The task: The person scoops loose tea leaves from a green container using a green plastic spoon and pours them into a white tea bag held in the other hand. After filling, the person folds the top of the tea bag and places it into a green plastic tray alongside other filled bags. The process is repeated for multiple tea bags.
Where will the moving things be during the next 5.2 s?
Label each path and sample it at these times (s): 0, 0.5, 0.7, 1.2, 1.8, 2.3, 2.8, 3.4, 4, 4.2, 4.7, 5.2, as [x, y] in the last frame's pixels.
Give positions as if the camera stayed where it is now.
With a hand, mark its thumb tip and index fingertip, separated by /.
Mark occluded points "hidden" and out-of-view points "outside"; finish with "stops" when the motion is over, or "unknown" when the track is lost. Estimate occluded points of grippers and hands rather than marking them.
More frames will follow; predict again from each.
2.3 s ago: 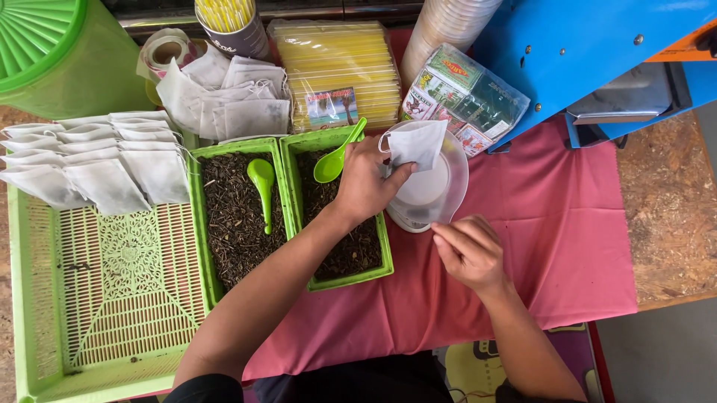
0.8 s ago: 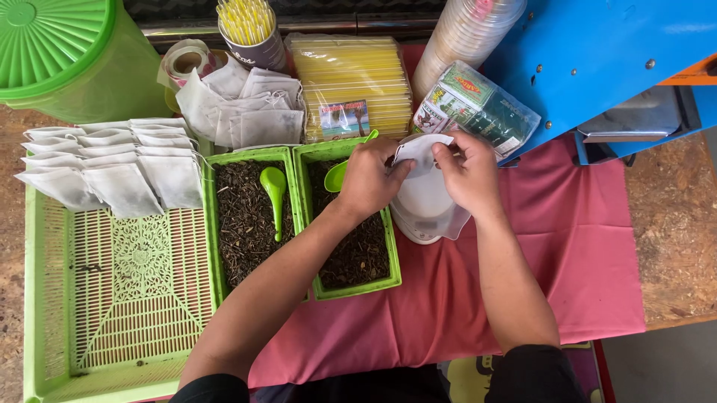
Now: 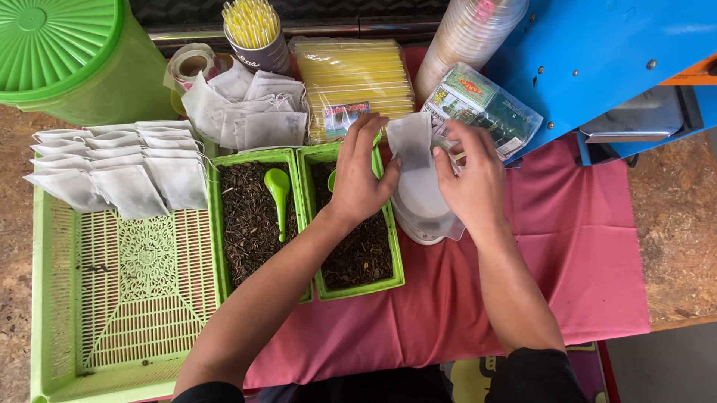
filled white tea bag: [410, 140] [410, 140] [410, 140] [410, 140] [410, 140] [410, 140] [410, 140] [421, 144] [338, 134] [235, 142] [69, 203] [61, 208]
left hand: [395, 162]/[388, 122] [404, 202]/[408, 189] [396, 202]/[399, 190] [392, 202]/[393, 184] [392, 200]/[392, 180] [393, 195]/[395, 174] [395, 169]/[391, 159] [401, 164]/[407, 145] [322, 163]/[328, 138] [225, 172]/[211, 132] [99, 225]/[39, 209] [116, 225]/[77, 225]
right hand: [438, 150]/[447, 130] [441, 229]/[429, 223] [443, 249]/[429, 244] [435, 247]/[427, 243] [433, 271]/[429, 244] [438, 213]/[431, 195] [423, 166]/[425, 152] [429, 158]/[425, 146] [347, 143]/[349, 126] [258, 150]/[255, 135] [93, 203]/[97, 198] [85, 203]/[93, 200]

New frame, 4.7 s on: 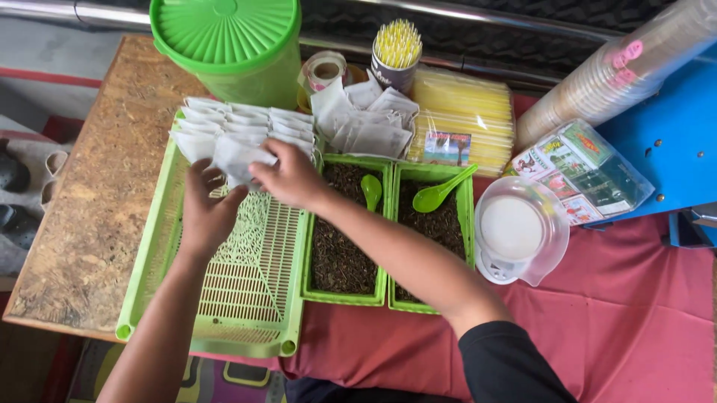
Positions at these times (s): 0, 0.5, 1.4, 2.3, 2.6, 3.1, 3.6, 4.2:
filled white tea bag: [241, 160] [213, 162] [210, 153] [213, 152] [218, 149] [227, 153] [230, 161] [230, 161]
left hand: [246, 184]/[207, 159] [244, 188]/[215, 179] [234, 185]/[216, 176] [230, 181]/[215, 175] [229, 178]/[217, 172] [248, 180]/[243, 172] [396, 201]/[400, 192] [389, 174]/[388, 154]
right hand: [253, 166]/[253, 162] [225, 164]/[230, 163] [222, 165]/[235, 168] [219, 175]/[223, 164] [221, 174]/[225, 161] [268, 183]/[260, 172] [418, 199]/[416, 188] [412, 161]/[417, 135]

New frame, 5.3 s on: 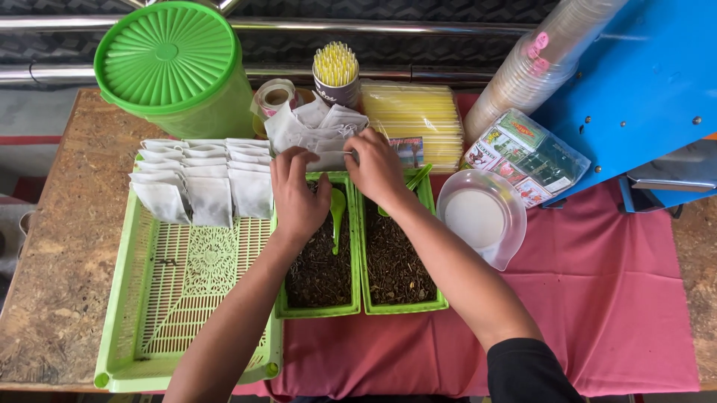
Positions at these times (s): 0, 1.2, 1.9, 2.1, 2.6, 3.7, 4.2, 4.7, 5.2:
empty white tea bag: [326, 154] [363, 213] [361, 212] [358, 218] [358, 221] [358, 227] [363, 202] [355, 202] [351, 201]
left hand: [323, 177]/[316, 161] [358, 198]/[355, 208] [360, 205]/[358, 204] [354, 202]/[353, 205] [356, 208]/[356, 216] [360, 213]/[347, 224] [358, 209]/[352, 208] [346, 203]/[341, 206] [351, 205]/[348, 211]
right hand: [348, 159]/[346, 153] [379, 194]/[372, 180] [370, 194]/[364, 193] [367, 198]/[359, 195] [357, 202]/[345, 192] [365, 214]/[357, 204] [380, 188]/[380, 186] [368, 194]/[368, 191] [362, 197]/[357, 195]

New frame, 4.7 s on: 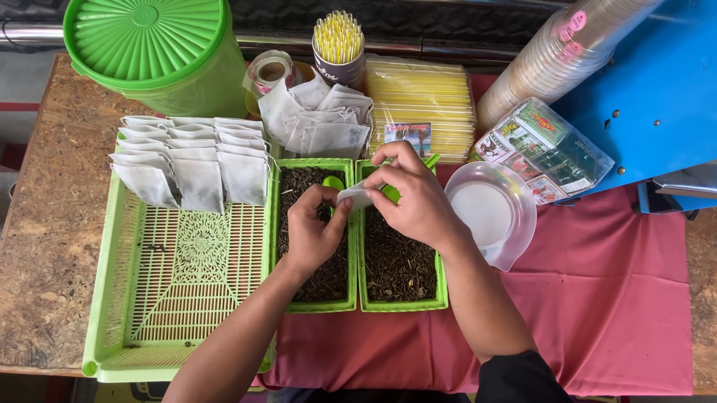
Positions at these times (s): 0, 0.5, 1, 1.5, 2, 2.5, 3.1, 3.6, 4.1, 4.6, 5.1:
empty white tea bag: [355, 198] [351, 197] [351, 207] [345, 210] [358, 195] [358, 216] [353, 213] [347, 218] [356, 220] [355, 219] [348, 219]
left hand: [346, 198]/[340, 202] [351, 203]/[347, 209] [367, 223]/[347, 171] [344, 205]/[338, 207] [364, 232]/[331, 170] [363, 233]/[351, 203] [369, 230]/[350, 175] [358, 226]/[353, 205] [359, 228]/[362, 202] [370, 235]/[359, 181] [365, 233]/[352, 196]
right hand: [370, 192]/[370, 189] [363, 195]/[358, 192] [367, 209]/[369, 220] [350, 225]/[340, 205] [389, 209]/[382, 209] [372, 240]/[350, 209] [370, 243]/[350, 192] [366, 239]/[343, 225] [376, 219]/[358, 214] [369, 225]/[354, 226] [361, 230]/[354, 237]

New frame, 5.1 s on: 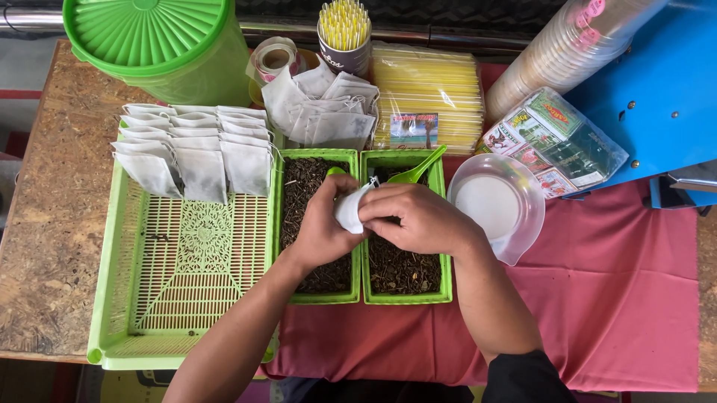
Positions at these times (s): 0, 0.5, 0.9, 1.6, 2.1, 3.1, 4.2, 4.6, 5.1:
empty white tea bag: [352, 210] [347, 209] [348, 208] [353, 197] [353, 201] [347, 195] [344, 194] [345, 195] [349, 198]
green plastic spoon: [411, 175] [411, 175] [411, 175] [410, 184] [401, 188] [419, 197] [420, 191] [453, 220] [435, 189]
left hand: [369, 225]/[357, 187] [364, 227]/[348, 198] [366, 225]/[359, 205] [368, 215]/[359, 203] [371, 221]/[363, 206] [369, 209]/[372, 203] stops
right hand: [365, 222]/[358, 229] [354, 229]/[353, 227] [361, 219]/[359, 227] [440, 167]/[440, 144] [429, 169]/[426, 156] [414, 181]/[408, 179] [411, 182]/[408, 178] [445, 207]/[437, 209] [436, 178]/[427, 175]

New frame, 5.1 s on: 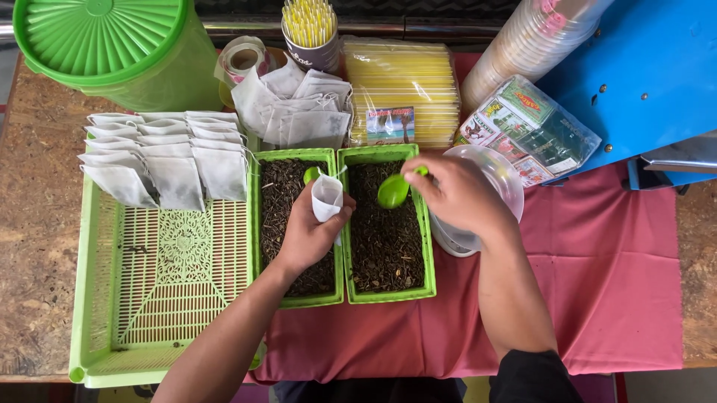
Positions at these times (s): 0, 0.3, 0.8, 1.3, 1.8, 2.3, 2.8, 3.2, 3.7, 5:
green plastic spoon: [398, 187] [383, 232] [393, 171] [375, 177] [373, 172] [366, 170] [371, 163] [384, 164] [392, 166] [388, 183]
right hand: [409, 173]/[401, 170] [386, 208]/[378, 209] [403, 160]/[396, 155] [389, 165]/[379, 162] [381, 171]/[372, 162] [377, 177]/[365, 162] [387, 180]/[370, 156] [399, 181]/[381, 155] [403, 174]/[391, 159] [391, 173]/[389, 181]

